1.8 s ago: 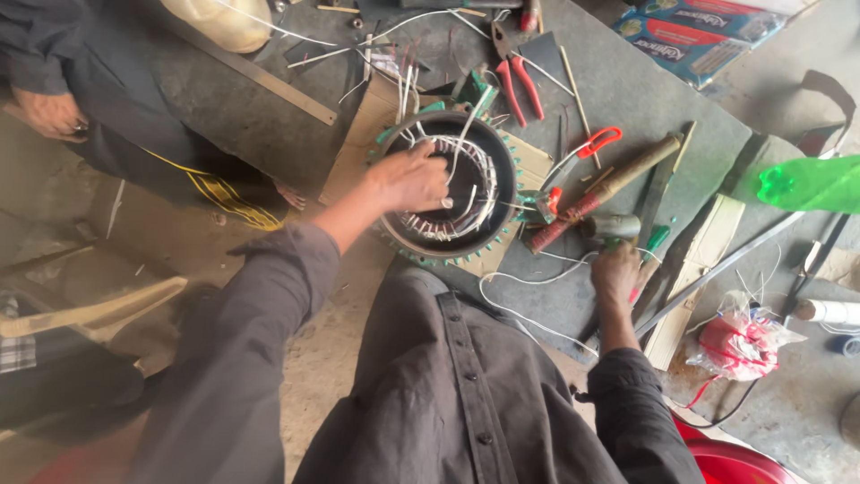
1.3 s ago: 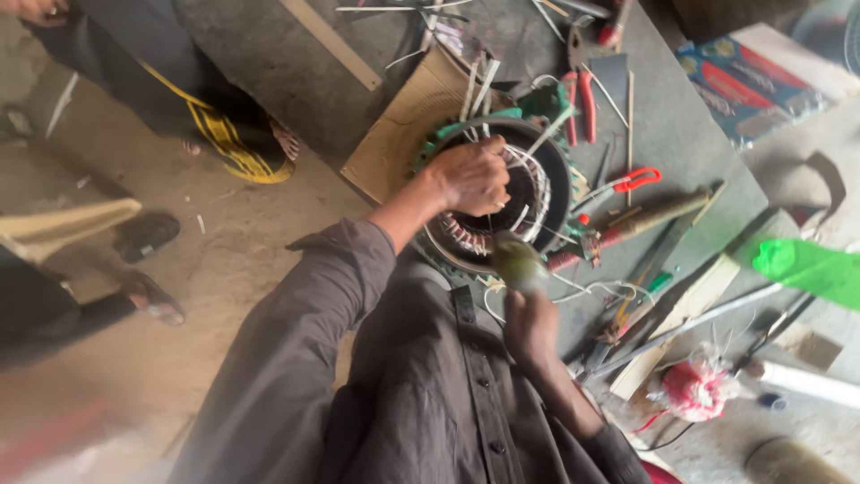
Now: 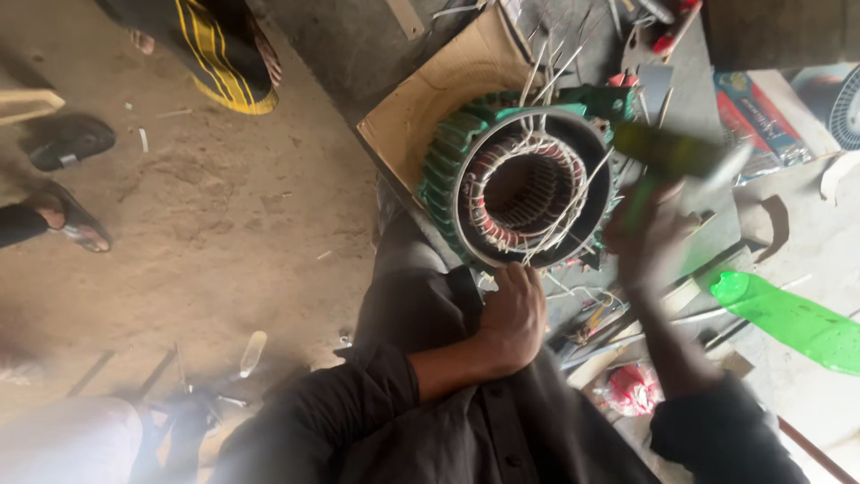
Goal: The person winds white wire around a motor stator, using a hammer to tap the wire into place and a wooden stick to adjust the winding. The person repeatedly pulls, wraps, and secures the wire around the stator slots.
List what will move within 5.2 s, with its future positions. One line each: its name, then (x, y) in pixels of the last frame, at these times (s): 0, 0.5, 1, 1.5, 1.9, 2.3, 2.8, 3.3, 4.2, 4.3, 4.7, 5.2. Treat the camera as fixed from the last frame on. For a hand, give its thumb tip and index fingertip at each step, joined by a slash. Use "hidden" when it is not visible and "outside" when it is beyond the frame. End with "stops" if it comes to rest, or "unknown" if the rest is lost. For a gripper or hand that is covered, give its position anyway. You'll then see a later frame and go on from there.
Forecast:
green-handled mallet: (668, 164) (617, 173) (588, 176) (674, 225) (623, 283) (611, 286) stops
white binding cord: (562, 222) (555, 234) (530, 252) (541, 223) (544, 202) (536, 184) (539, 184) (611, 291) (466, 153) (469, 139) (516, 115) (508, 120)
left hand: (534, 318)/(516, 275) (537, 339)/(516, 272) (528, 351)/(508, 284) (535, 333)/(506, 277) (518, 269)/(498, 251) (512, 201)/(495, 207) (527, 198)/(507, 204) (599, 363)/(583, 332) (337, 78)/(322, 78) (365, 70)/(350, 64) (455, 82)/(438, 77) (452, 78)/(438, 85)
right hand: (650, 189)/(620, 200) (560, 224)/(562, 212) (568, 202)/(546, 227) (633, 249)/(629, 244) (638, 279)/(652, 286) (546, 225)/(553, 218) (556, 237)/(534, 230) (606, 294)/(595, 271) (693, 335)/(695, 322) (695, 311)/(691, 294) (580, 305)/(577, 300) (582, 287)/(577, 289)

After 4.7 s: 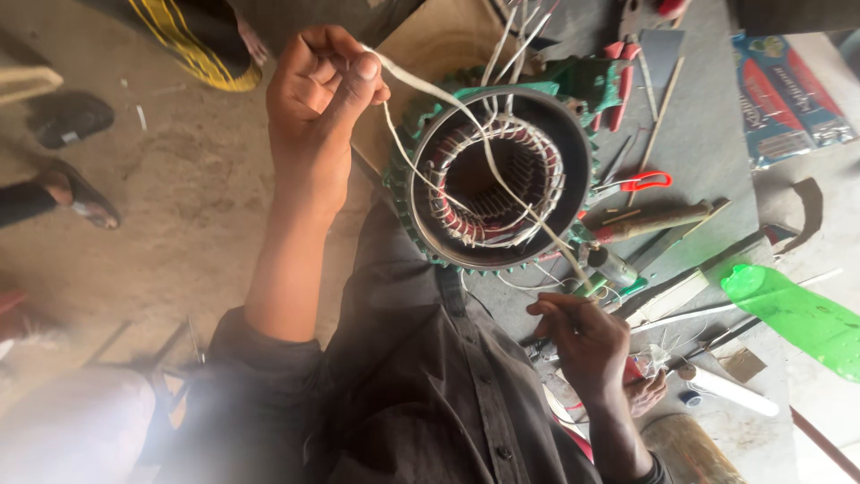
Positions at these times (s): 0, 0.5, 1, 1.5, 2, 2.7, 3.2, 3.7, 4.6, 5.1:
white binding cord: (450, 100) (433, 106) (421, 117) (423, 126) (420, 125) (409, 136) (399, 136) (395, 139) (445, 238) (453, 236)
left hand: (369, 62)/(356, 55) (358, 58)/(350, 65) (353, 79)/(347, 87) (348, 90)/(345, 95) (346, 93)/(341, 97) (324, 111)/(323, 118) (316, 123)/(313, 131) (290, 141)/(280, 139) (482, 255)/(503, 271) (427, 217)/(486, 257)
right hand: (549, 306)/(547, 300) (550, 287)/(547, 289) (553, 285)/(548, 289) (535, 244)/(534, 250) (545, 248)/(541, 248) (523, 257)/(523, 255) (521, 260)/(521, 258) (509, 264)/(513, 258) stops

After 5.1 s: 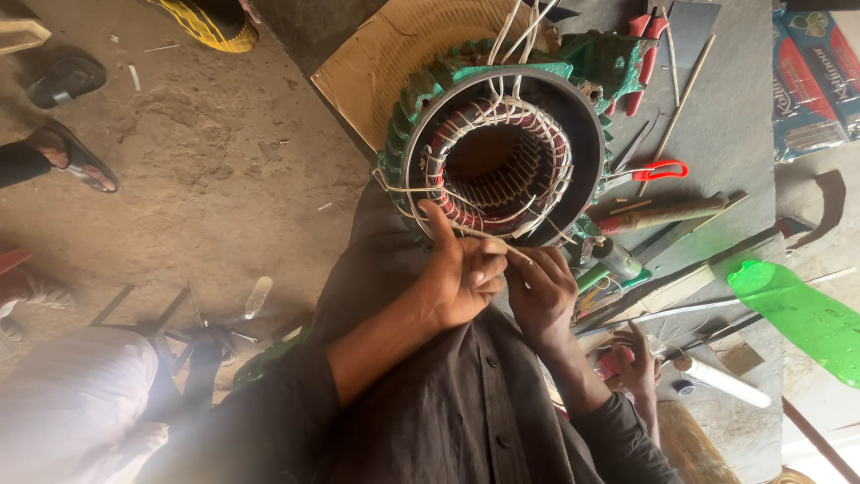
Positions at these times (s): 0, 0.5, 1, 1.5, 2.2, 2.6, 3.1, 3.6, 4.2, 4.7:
white binding cord: (450, 226) (421, 214) (418, 203) (439, 225) (447, 189) (501, 247) (533, 161) (481, 253) (507, 212) (496, 216)
left hand: (423, 205)/(484, 250) (424, 198)/(462, 253) (475, 212)/(486, 239) (476, 252)/(476, 239) (419, 187)/(415, 177) (536, 359)/(535, 349) (525, 240)/(517, 222) (486, 286)/(488, 275) (507, 251)/(486, 218) (487, 239)/(494, 213)
right hand: (514, 261)/(509, 248) (537, 234)/(518, 211) (501, 191)/(500, 181) (625, 46)/(618, 42) (504, 197)/(495, 176) (496, 204)/(499, 194) (607, 38)/(602, 39) (506, 188)/(491, 189) (541, 148)/(517, 130) (500, 181)/(505, 181)

